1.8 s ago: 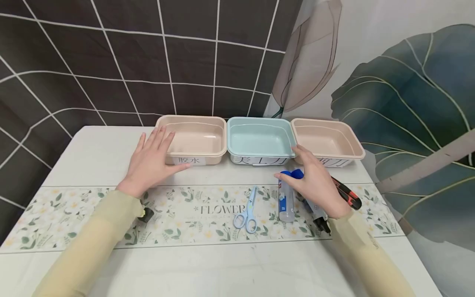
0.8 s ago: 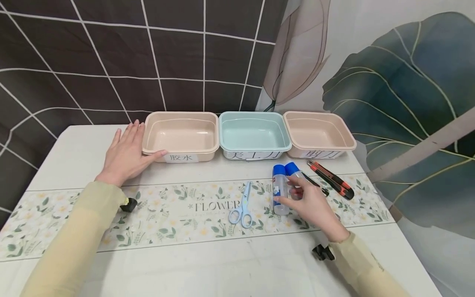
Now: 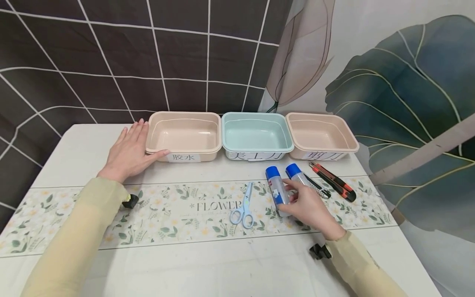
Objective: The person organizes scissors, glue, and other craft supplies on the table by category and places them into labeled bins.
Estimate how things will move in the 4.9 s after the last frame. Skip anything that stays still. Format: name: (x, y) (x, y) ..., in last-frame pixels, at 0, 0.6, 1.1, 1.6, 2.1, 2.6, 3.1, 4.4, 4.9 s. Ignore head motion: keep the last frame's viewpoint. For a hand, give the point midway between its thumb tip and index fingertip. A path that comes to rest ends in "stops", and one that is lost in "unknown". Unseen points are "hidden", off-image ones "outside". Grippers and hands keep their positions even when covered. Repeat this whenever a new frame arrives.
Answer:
clear glue bottle with blue cap: (278, 191) (278, 191) (277, 184) (255, 164) (218, 131) (186, 122) (182, 138) (187, 134) (187, 134)
right hand: (284, 193) (283, 191) (284, 185) (263, 166) (226, 135) (196, 126) (189, 131) (218, 122) (241, 139)

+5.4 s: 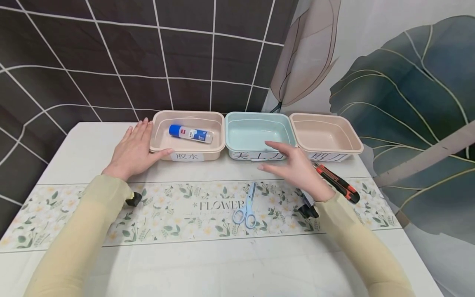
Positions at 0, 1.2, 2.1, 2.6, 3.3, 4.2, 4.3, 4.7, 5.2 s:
clear glue bottle with blue cap: (307, 192) (307, 192) (306, 188) (306, 188) (302, 184) (282, 174) (279, 172) (264, 158) (242, 145)
right hand: (266, 154) (311, 178) (312, 192) (312, 191) (311, 187) (289, 178) (286, 175) (273, 164) (251, 150)

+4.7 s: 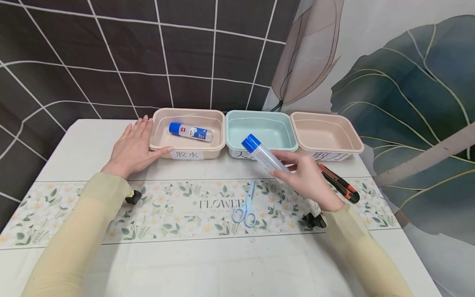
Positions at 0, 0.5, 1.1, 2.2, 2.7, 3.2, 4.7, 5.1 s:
clear glue bottle with blue cap: (265, 158) (243, 144) (219, 125) (188, 118) (189, 134) (186, 139) (183, 142) (183, 142)
right hand: (273, 163) (251, 149) (228, 131) (196, 120) (193, 130) (190, 130) (214, 146) (229, 155)

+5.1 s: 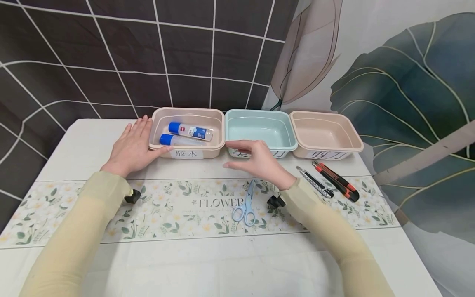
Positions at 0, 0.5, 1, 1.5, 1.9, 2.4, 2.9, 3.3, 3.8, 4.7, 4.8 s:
right hand: (228, 154) (247, 161) (272, 162) (293, 158) (309, 158) (318, 163) (323, 175) (323, 181) (322, 185) stops

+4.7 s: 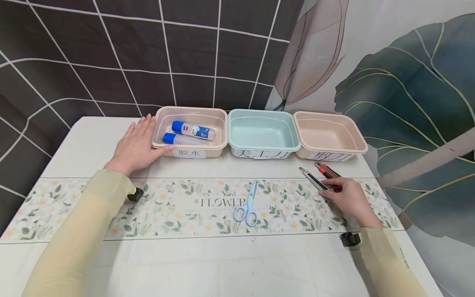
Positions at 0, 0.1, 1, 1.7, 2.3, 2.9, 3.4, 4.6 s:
slim black and silver utility knife: (317, 183) (317, 183) (316, 180) (310, 174) (301, 168) (293, 163) (292, 152) (264, 111)
right hand: (325, 188) (325, 188) (327, 186) (321, 182) (310, 176) (304, 171) (304, 160) (278, 117)

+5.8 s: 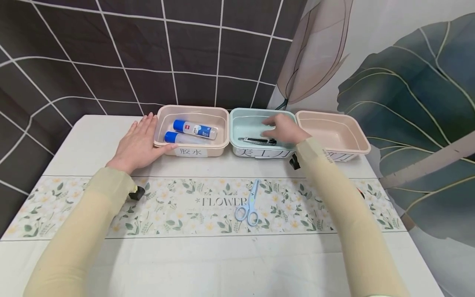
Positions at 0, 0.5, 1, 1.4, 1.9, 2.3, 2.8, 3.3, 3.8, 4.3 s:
right hand: (266, 128) (270, 113) (279, 107) (289, 112) (301, 120) (308, 130) (315, 144) (323, 153) (334, 158) (344, 164)

